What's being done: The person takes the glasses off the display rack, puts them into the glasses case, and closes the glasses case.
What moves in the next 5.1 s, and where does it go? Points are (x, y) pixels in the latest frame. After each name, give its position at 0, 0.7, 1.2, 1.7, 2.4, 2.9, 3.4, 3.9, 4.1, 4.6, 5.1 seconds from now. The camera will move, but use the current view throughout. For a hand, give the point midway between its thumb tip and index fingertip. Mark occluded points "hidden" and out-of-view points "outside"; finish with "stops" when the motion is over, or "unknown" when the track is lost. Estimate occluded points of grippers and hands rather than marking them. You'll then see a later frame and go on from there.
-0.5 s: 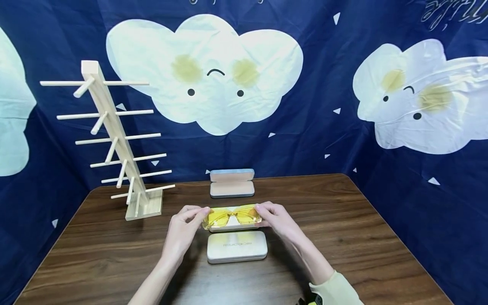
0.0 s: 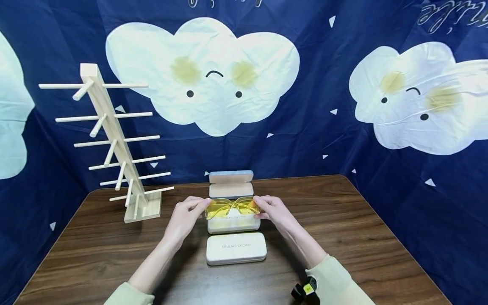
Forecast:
yellow-tinted glasses: (233, 208) (232, 194) stops
left hand: (204, 202) (203, 196) (205, 190) (207, 189) (206, 189) (205, 190) (206, 192) (206, 190) (206, 191) (203, 183) (204, 178)
right hand: (246, 202) (243, 190) (244, 187) (244, 185) (242, 186) (242, 187) (242, 188) (243, 188) (243, 188) (246, 182) (245, 176)

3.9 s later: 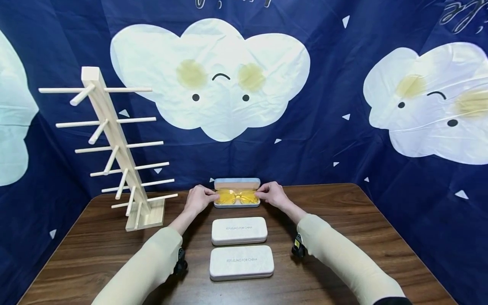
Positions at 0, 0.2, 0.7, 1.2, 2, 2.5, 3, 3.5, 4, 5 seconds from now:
left hand: (211, 197) (211, 198) (208, 189) (209, 184) (211, 190) (210, 190) (210, 192) (211, 193) (212, 193) (210, 200)
right hand: (249, 196) (250, 195) (253, 190) (252, 183) (249, 188) (249, 189) (249, 191) (249, 191) (249, 193) (249, 200)

